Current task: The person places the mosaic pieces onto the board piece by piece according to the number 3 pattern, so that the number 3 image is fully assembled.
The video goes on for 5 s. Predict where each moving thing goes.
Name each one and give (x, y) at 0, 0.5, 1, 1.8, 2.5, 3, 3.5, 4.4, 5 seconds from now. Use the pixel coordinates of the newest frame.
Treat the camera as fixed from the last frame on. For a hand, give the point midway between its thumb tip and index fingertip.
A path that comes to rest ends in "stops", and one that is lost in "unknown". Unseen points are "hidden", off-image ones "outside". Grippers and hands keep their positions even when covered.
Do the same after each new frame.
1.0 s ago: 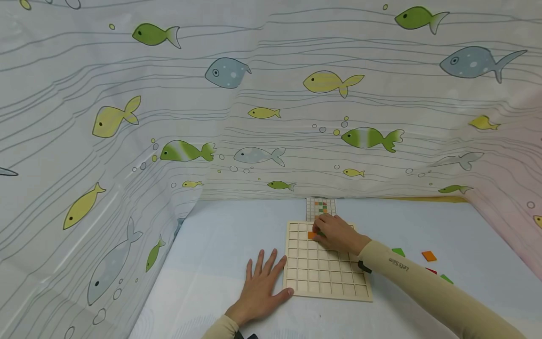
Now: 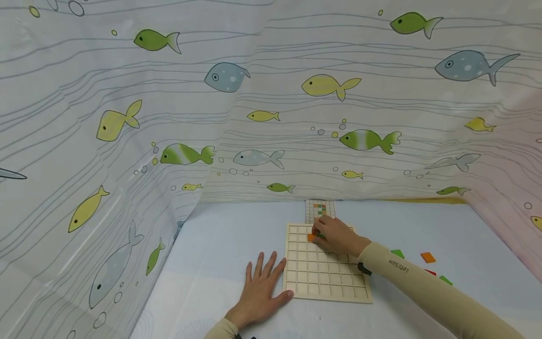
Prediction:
green square tile: (397, 253) (397, 253) (397, 253) (397, 253) (397, 253) (397, 253) (397, 253) (397, 251) (390, 244)
right hand: (310, 239) (327, 233) (356, 237) (390, 244) (397, 257) (399, 260) (396, 257) (397, 255) (390, 248)

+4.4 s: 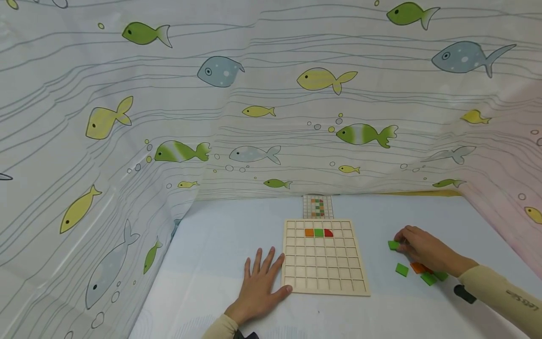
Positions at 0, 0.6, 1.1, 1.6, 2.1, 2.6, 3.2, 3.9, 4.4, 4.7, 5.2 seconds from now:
green square tile: (394, 245) (387, 238) (379, 234) (363, 231) (348, 230) (338, 234) (331, 238) stops
right hand: (394, 249) (387, 242) (379, 236) (362, 233) (347, 232) (337, 236) (329, 239) (327, 243) stops

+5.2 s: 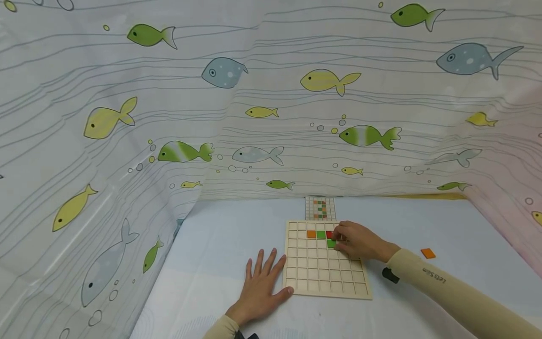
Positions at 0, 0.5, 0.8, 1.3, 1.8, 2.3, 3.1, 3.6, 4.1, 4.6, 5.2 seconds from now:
right hand: (330, 245) (330, 245) (335, 242) (366, 239) (390, 243) (410, 250) (429, 259) stops

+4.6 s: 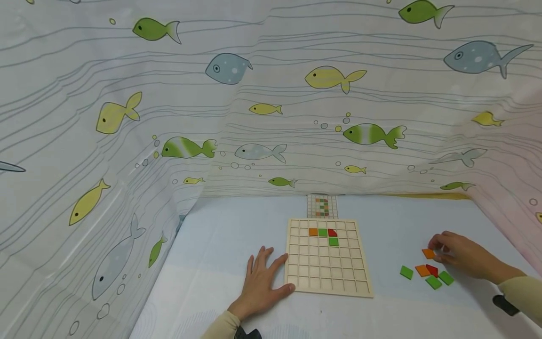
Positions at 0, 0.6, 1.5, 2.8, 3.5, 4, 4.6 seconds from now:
orange square tile: (429, 253) (428, 252) (422, 250) (383, 245) (364, 246) (352, 248) (340, 250)
right hand: (429, 258) (429, 258) (423, 254) (382, 247) (363, 247) (351, 249) (339, 251)

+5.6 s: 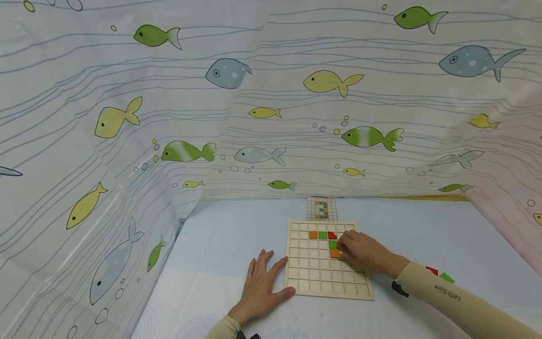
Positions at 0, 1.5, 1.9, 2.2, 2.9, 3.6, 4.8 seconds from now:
right hand: (335, 255) (335, 256) (335, 257) (339, 255) (369, 249) (401, 254) (397, 274)

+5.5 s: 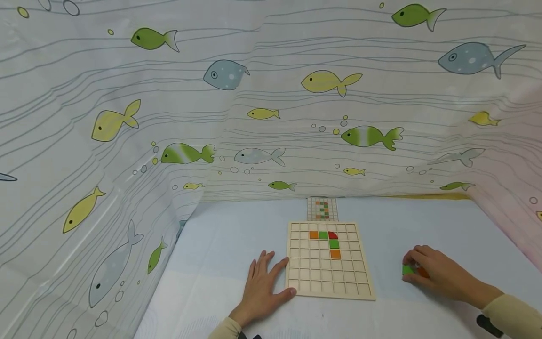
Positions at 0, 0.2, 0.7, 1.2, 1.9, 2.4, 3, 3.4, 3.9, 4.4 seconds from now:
green square tile: (408, 270) (408, 270) (408, 271) (408, 272) (406, 270) (396, 264) (377, 256) (361, 251) (345, 249) (334, 252)
right hand: (400, 275) (402, 276) (404, 277) (408, 278) (407, 274) (396, 267) (378, 258) (362, 253) (346, 252) (335, 253)

